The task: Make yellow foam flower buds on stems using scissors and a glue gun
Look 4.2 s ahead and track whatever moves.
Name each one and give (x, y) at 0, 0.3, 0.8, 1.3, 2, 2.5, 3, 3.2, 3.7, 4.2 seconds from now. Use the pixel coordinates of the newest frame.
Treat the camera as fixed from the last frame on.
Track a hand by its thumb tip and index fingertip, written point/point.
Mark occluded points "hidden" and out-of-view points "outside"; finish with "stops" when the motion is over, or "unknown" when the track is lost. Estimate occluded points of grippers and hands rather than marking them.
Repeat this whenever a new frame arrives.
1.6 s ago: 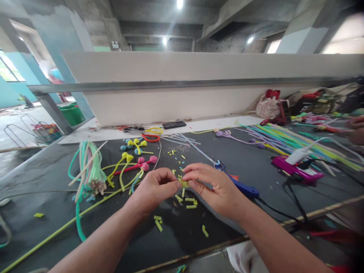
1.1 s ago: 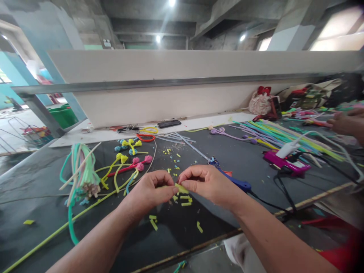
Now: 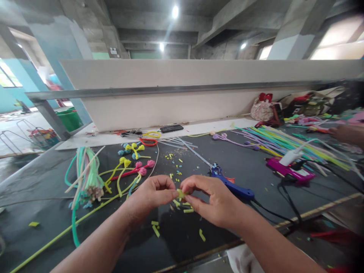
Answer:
yellow foam flower bud on a stem: (180, 194) (182, 196) (180, 190) (181, 189) (181, 189) (179, 187) (179, 185) (178, 186) (178, 185) (179, 183)
left hand: (181, 192)/(174, 195) (182, 191)/(174, 198) (181, 188)/(177, 184) (178, 188)/(178, 188) (179, 186)/(178, 190) (176, 184)/(173, 188) (179, 193)/(182, 184) (179, 189)/(181, 185) (179, 190)/(180, 185) (176, 188)/(180, 186)
right hand: (187, 199)/(186, 199) (188, 194)/(184, 196) (185, 191)/(184, 190) (184, 190)/(184, 188) (185, 187)/(180, 187) (185, 191)/(176, 187) (182, 187)/(182, 183) (181, 189)/(182, 186) (178, 188)/(183, 181) (182, 186)/(183, 180)

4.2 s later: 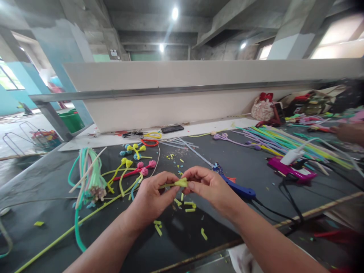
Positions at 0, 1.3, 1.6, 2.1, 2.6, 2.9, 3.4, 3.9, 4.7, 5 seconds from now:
yellow foam flower bud on a stem: (181, 183) (180, 182) (180, 183) (179, 186) (179, 184) (181, 186) (181, 189) (183, 191) (185, 176) (194, 175)
left hand: (178, 187)/(182, 186) (175, 185)/(177, 184) (176, 188)/(179, 185) (179, 189)/(180, 189) (176, 183)/(174, 184) (178, 187)/(177, 187) (180, 188)/(181, 191) (181, 197)/(186, 195) (185, 179)/(181, 181) (193, 177)/(189, 182)
right hand: (184, 185)/(185, 180) (191, 181)/(191, 184) (186, 183)/(186, 189) (187, 184)/(187, 191) (188, 178)/(185, 175) (181, 182)/(182, 183) (182, 187)/(183, 185) (184, 188)/(185, 186) (184, 180)/(186, 173) (192, 177)/(194, 174)

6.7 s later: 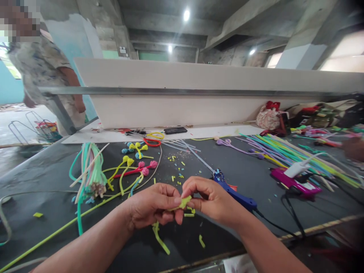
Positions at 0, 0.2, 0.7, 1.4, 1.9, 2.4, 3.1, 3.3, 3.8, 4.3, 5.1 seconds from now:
yellow foam flower bud on a stem: (184, 202) (185, 200) (177, 181) (175, 178) (177, 178) (176, 178) (175, 178) (175, 179) stops
blue glue gun: (235, 195) (235, 195) (235, 195) (232, 181) (216, 197) (217, 193) (217, 193) (218, 195) (213, 196) (224, 197) (235, 198)
left hand: (183, 199)/(179, 207) (184, 200)/(180, 206) (177, 183)/(171, 190) (174, 180)/(169, 186) (176, 180)/(171, 188) (176, 179)/(171, 188) (174, 181)/(168, 187) (174, 183)/(169, 188) (176, 181)/(170, 186) (174, 181)/(168, 185) (176, 184)/(169, 188)
right hand: (185, 203)/(185, 202) (184, 203)/(182, 196) (229, 178)/(227, 177) (221, 191)/(219, 184) (203, 206)/(208, 208) (202, 201)/(209, 207) (203, 201)/(212, 208) (203, 200)/(211, 206) (200, 203)/(208, 210) unknown

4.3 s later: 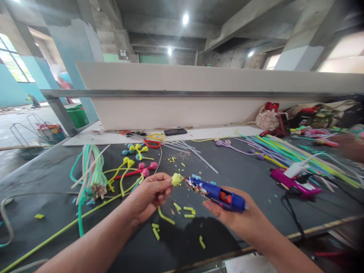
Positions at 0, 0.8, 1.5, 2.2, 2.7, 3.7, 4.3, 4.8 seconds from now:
yellow foam flower bud on a stem: (176, 180) (177, 182) (187, 203) (186, 203) (187, 201) (185, 193) (186, 194) (186, 191)
blue glue gun: (223, 198) (235, 199) (248, 209) stops
left hand: (174, 181)/(168, 186) (176, 185)/(169, 189) (186, 199)/(180, 206) (185, 198)/(179, 206) (184, 197)/(183, 202) (181, 189)/(180, 191) (187, 199)/(183, 194) (188, 195)/(184, 194)

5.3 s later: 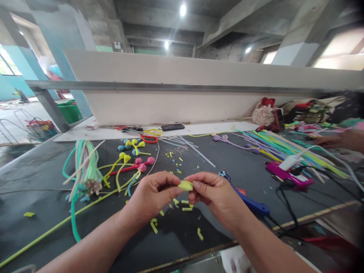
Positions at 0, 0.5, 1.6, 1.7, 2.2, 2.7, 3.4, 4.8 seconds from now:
left hand: (184, 189)/(182, 189) (185, 192)/(186, 186) (183, 189)/(181, 189) (183, 190)/(182, 190) (187, 196)/(183, 189) (183, 190)/(182, 197) (177, 191)/(180, 193) (177, 193)/(180, 198)
right hand: (191, 182)/(186, 180) (191, 183)/(190, 184) (191, 184)/(188, 181) (191, 189)/(188, 180) (193, 191)/(187, 188) (190, 193)/(185, 188) (187, 190)/(183, 173) (191, 186)/(192, 194)

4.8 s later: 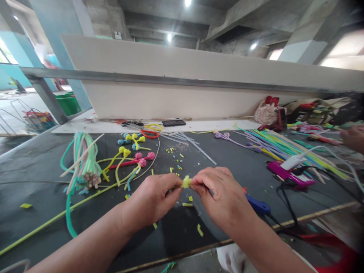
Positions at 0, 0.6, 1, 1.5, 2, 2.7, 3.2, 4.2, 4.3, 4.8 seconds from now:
yellow foam flower bud on a stem: (186, 183) (186, 186) (188, 187) (185, 187) (185, 186) (177, 176) (176, 174) (182, 182) stops
left hand: (178, 189)/(181, 194) (180, 192)/(183, 196) (179, 193)/(184, 197) (183, 190)/(182, 197) (182, 191)/(183, 195) (175, 174)/(171, 181) (175, 173)/(171, 180) (182, 185)/(181, 189) (182, 186)/(180, 189) (184, 184)/(178, 190)
right hand: (193, 182)/(194, 190) (194, 187)/(196, 192) (190, 187)/(192, 178) (190, 191)/(186, 185) (186, 186)/(186, 183) (191, 189)/(190, 190) (191, 185)/(190, 189) (190, 184)/(187, 191) (190, 185)/(187, 192) (186, 186)/(183, 176)

